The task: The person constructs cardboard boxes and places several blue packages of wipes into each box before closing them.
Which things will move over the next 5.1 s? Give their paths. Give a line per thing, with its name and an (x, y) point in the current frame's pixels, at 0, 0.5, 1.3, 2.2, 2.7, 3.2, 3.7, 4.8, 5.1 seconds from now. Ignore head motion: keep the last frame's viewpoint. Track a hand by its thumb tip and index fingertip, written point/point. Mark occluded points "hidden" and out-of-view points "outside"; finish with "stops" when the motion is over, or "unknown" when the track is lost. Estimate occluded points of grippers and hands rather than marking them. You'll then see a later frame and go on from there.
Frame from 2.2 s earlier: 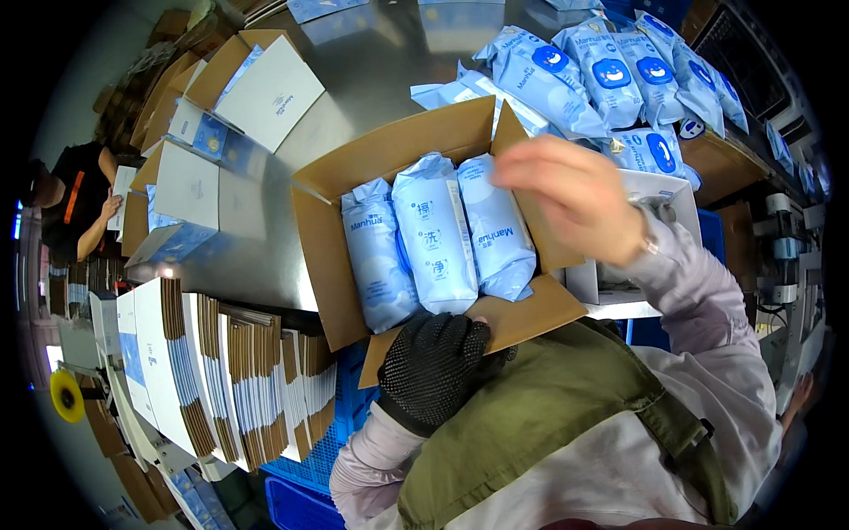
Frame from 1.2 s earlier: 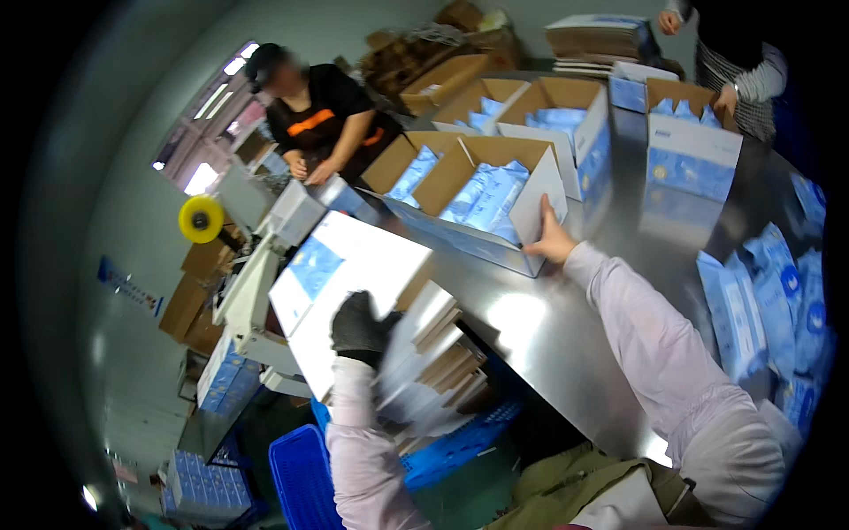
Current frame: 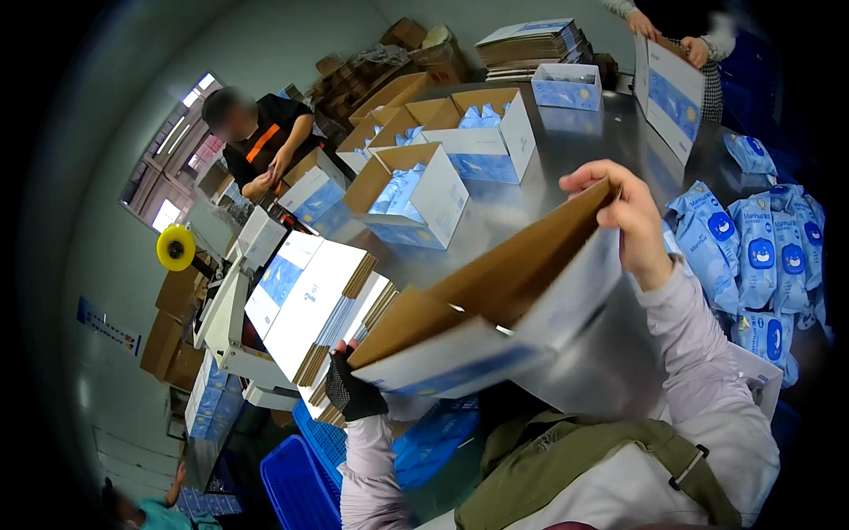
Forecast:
white and blue cardboard box: (491, 311) (536, 332) (579, 296) (539, 281) (565, 279) (527, 261) stops
blue pack of wipes: hidden hidden (722, 241) (687, 221) (525, 316) (501, 285) stops
blue pack of wipes: hidden hidden hidden hidden (668, 265) (656, 274) (629, 304) (518, 253) (531, 252)
blue pack of wipes: hidden hidden hidden hidden hidden (740, 245) (687, 260) (548, 222) (559, 221)
left hand: (332, 355)/(344, 347) (473, 340)/(456, 310) (514, 361)/(522, 336) (463, 273)/(457, 268) (477, 257)/(471, 252) (627, 327)/(603, 301) (636, 321)/(610, 302) (534, 253)/(494, 216) (520, 222)/(505, 225)
right hand: (608, 217)/(576, 184) (541, 299)/(538, 261) (623, 299)/(614, 279) (711, 240)/(695, 184) (563, 309)/(566, 281) (662, 298)/(670, 260) (694, 273)/(688, 244) (556, 213)/(550, 202) (532, 185)/(529, 185)

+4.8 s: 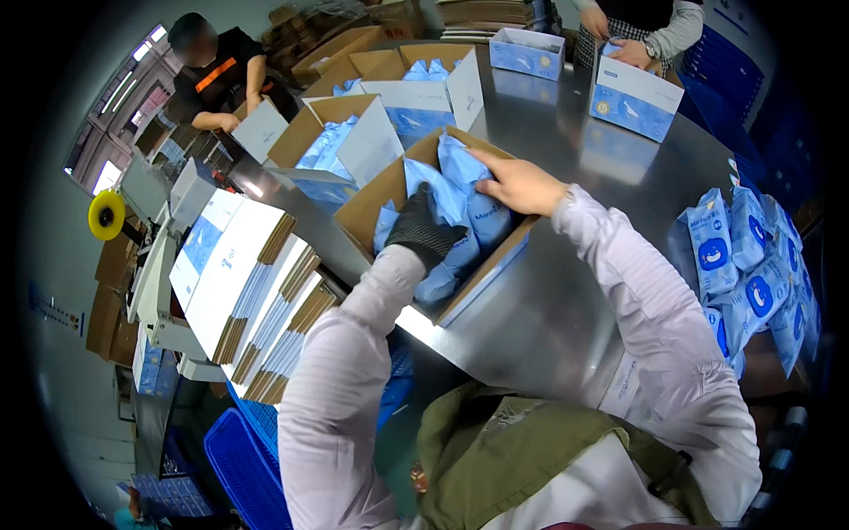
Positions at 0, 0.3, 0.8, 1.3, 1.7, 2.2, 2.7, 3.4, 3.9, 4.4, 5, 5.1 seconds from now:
white and blue cardboard box: (438, 225) (438, 225) (438, 225) (468, 268) (536, 330) (556, 335) (517, 292) (474, 241) (467, 239) (436, 204) (324, 143) (324, 143)
white and blue cardboard box: hidden hidden hidden hidden hidden hidden (232, 255) (232, 255) (232, 255) (226, 250) (203, 208) (258, 175)
blue pack of wipes: (398, 245) (398, 245) (398, 245) (435, 306) (500, 342) (507, 318) (490, 267) (437, 229) (429, 230) (399, 197) hidden hidden
blue pack of wipes: (440, 219) (454, 219) (459, 268) (463, 291) (518, 337) (540, 335) (521, 291) (477, 237) (473, 236) (448, 214) hidden hidden
blue pack of wipes: (475, 188) (486, 189) (500, 258) (507, 273) (567, 344) (591, 353) (556, 315) (515, 250) (508, 247) (464, 226) hidden hidden
small clear plastic disc: hidden hidden hidden hidden (655, 371) hidden hidden (581, 349) (522, 276) hidden hidden hidden
left hand: (458, 220)/(418, 179) (445, 186)/(429, 189) (453, 201)/(442, 197) (486, 231)/(473, 221) (541, 278)/(534, 262) (496, 429)/(513, 398) (446, 349)/(456, 334) (431, 326)/(441, 298) (431, 318)/(443, 298) (322, 255)/(287, 217) (214, 274)/(205, 253) (217, 276)/(205, 253)
right hand: (485, 180)/(480, 167) (462, 149)/(459, 149) (478, 207)/(477, 206) (667, 394)/(667, 374) (657, 384)/(654, 370) (644, 366)/(645, 318) (585, 351)/(584, 326) (591, 364)/(595, 356) (533, 285)/(543, 276) (463, 295)/(499, 234) (404, 177)/(403, 144) (479, 100)/(487, 73)

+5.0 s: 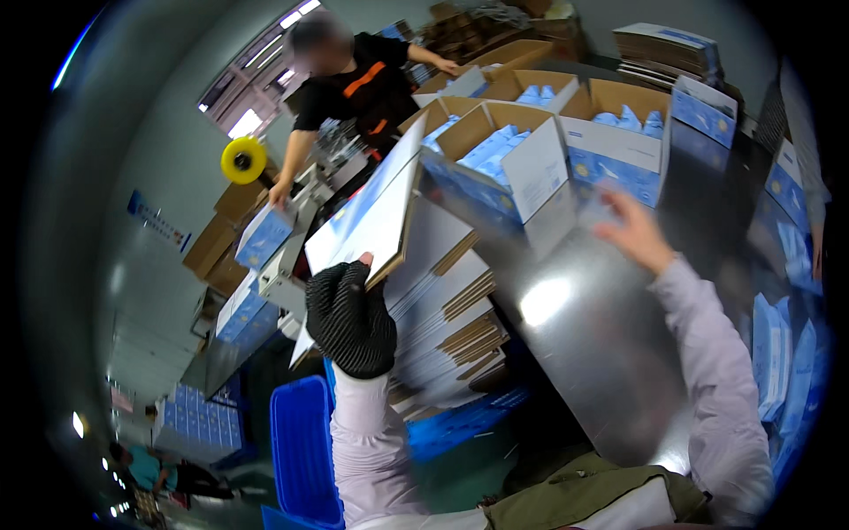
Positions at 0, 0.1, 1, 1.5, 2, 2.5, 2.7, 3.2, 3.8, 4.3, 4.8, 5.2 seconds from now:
white and blue cardboard box: (371, 205) (483, 200) (699, 373) (665, 356) (678, 329) (635, 337) (607, 312) (624, 305) (650, 327) (629, 283) stops
blue pack of wipes: hidden hidden hidden hidden (771, 359) (771, 359) (772, 351) (746, 363) (613, 379) (598, 325) stops
blue pack of wipes: hidden hidden hidden hidden hidden hidden hidden (796, 378) (796, 378) (791, 369) (781, 365) (756, 379)
blue pack of wipes: hidden hidden hidden hidden hidden hidden hidden hidden hidden (815, 374) (802, 358) (779, 378)
left hand: (370, 288)/(367, 263) (392, 311)/(384, 281) (506, 390)/(530, 360) (581, 364)/(574, 328) (585, 364)/(592, 334) (561, 313)/(570, 260) (551, 286)/(552, 241) (567, 292)/(563, 270) (575, 274)/(574, 269) (652, 313)/(662, 285) (778, 378)/(759, 354) (758, 377)/(747, 358)
right hand: (599, 229)/(600, 189) (696, 170)/(698, 137) (789, 259)/(792, 230) (701, 323)/(700, 279) (724, 418)/(737, 375) (700, 385)/(690, 382) (729, 339)/(746, 330) (742, 376)/(763, 315) (619, 373)/(609, 360) (783, 385)/(806, 357) (796, 367)/(813, 350) (770, 388)/(780, 343)

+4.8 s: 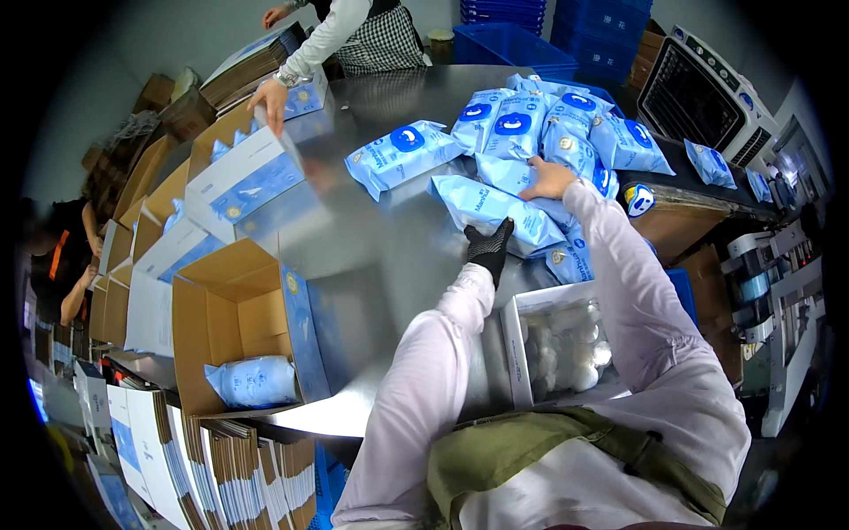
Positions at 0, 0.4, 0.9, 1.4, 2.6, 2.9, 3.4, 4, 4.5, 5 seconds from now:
white and blue cardboard box: (245, 331) (245, 331) (245, 331) (245, 331) (381, 368) (424, 360) (423, 378) (390, 390) (391, 384) (395, 383)
blue pack of wipes: (252, 382) (252, 382) (252, 382) (252, 382) (338, 384) (372, 376) (367, 393) (348, 398) (352, 392) (357, 393)
blue pack of wipes: (494, 215) (466, 257) (150, 284) (249, 306) (381, 355) (415, 350) (406, 365) stops
blue pack of wipes: (524, 183) (503, 225) (223, 170) (241, 258) (427, 322) (459, 323) (450, 330) stops
small clear plastic disc: hidden hidden hidden hidden hidden (571, 344) (575, 322) (425, 340) (431, 337) hidden
left hand: (507, 223)/(472, 225) (474, 247)/(454, 243) (272, 278)/(185, 281) (262, 299)/(233, 285) (418, 463)/(422, 419) (440, 466)/(443, 421) (446, 466)/(443, 433) (453, 465)/(446, 426) (451, 468)/(445, 423) (445, 467)/(435, 436)
right hand: (522, 195)/(535, 165) (499, 241)/(480, 200) (277, 237)/(255, 105) (227, 241)/(224, 233) (598, 366)/(577, 335) (577, 348)/(573, 339) (593, 322)/(592, 336) (441, 349)/(469, 333) (450, 344)/(485, 328) (586, 344)/(579, 324)

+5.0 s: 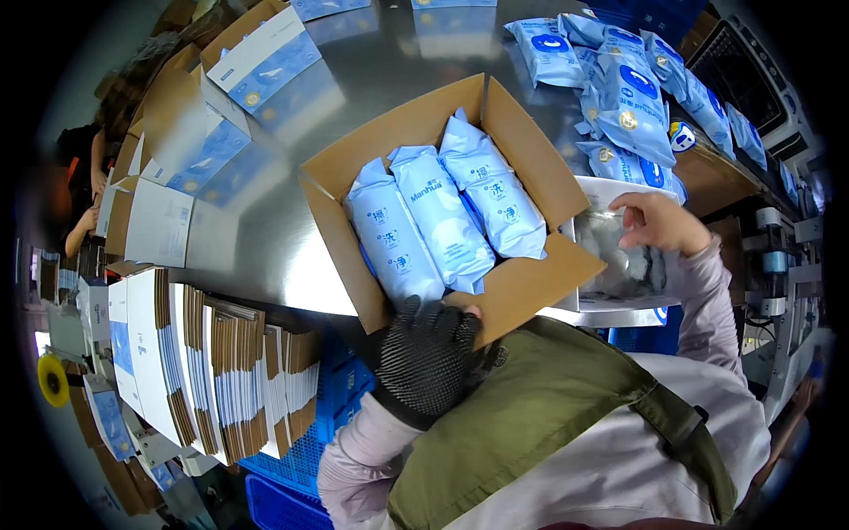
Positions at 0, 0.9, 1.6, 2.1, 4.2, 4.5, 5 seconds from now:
white and blue cardboard box: (444, 215) (301, 162) (168, 183) stops
white and blue cardboard box: (139, 347) (118, 344) (80, 302) (297, 156) (322, 179) (325, 174) (333, 178)
blue pack of wipes: (393, 236) (283, 175) hidden hidden hidden hidden hidden
blue pack of wipes: (442, 219) (331, 163) hidden hidden hidden hidden hidden
blue pack of wipes: (492, 185) (377, 153) hidden hidden hidden hidden hidden
blue pack of wipes: hidden hidden hidden hidden (629, 88) (541, 50) (329, 233)
left hand: (473, 351)/(468, 310) (217, 287)/(171, 265) (115, 455)/(101, 461) (173, 280)/(176, 266) (226, 218)/(230, 207) (236, 235)/(230, 217) (208, 233)/(199, 216)
right hand: (624, 241)/(618, 219) (391, 226)/(407, 151) (238, 63)/(241, 48) (398, 11)/(404, 10) (584, 107)/(627, 72) (579, 94)/(591, 21) (348, 231)/(326, 218)

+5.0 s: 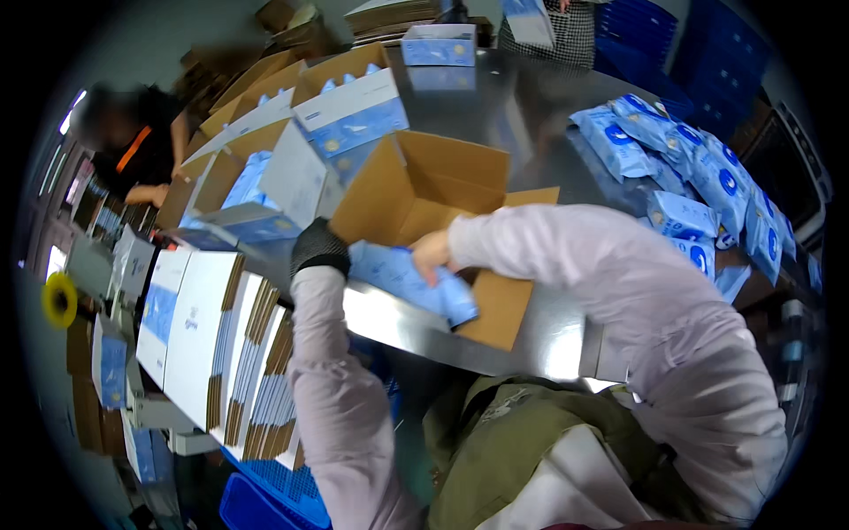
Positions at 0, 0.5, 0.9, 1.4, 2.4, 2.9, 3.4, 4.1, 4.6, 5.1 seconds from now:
white and blue cardboard box: (431, 232) (361, 232) (361, 232) (361, 232) (361, 232) (371, 222) (414, 269) (488, 284) (504, 271) (503, 274)
blue pack of wipes: (411, 281) (329, 267) (329, 267) (329, 267) (329, 267) (329, 267) (374, 272) (445, 276) (456, 303) (453, 305)
blue pack of wipes: (683, 215) (671, 219) (574, 206) (530, 216) (352, 222) (370, 217) (441, 245) (512, 268) (505, 274) (500, 273)
blue pack of wipes: hidden (720, 167) (720, 167) (652, 187) (378, 174) (393, 189) (441, 218) (513, 248) (532, 247) (533, 248)
small clear plastic disc: hidden hidden hidden hidden hidden hidden hidden (666, 306) (580, 248) (624, 285)
left hand: (296, 247)/(289, 227) (301, 217)/(289, 191) (545, 263)/(540, 202) (523, 227)/(492, 218) (353, 214)/(332, 216) (365, 228)/(348, 207) (438, 268)/(404, 241) (496, 297)/(474, 258) (554, 395)/(543, 343) (545, 390)/(547, 349)
right hand: (434, 283)/(409, 266) (677, 221)/(668, 198) (593, 218)/(583, 173) (641, 210)/(643, 163) (379, 171)/(381, 139) (476, 235)/(462, 217) (659, 322)/(664, 287) (670, 311)/(670, 317) (602, 272)/(592, 253) (634, 295)/(626, 279)

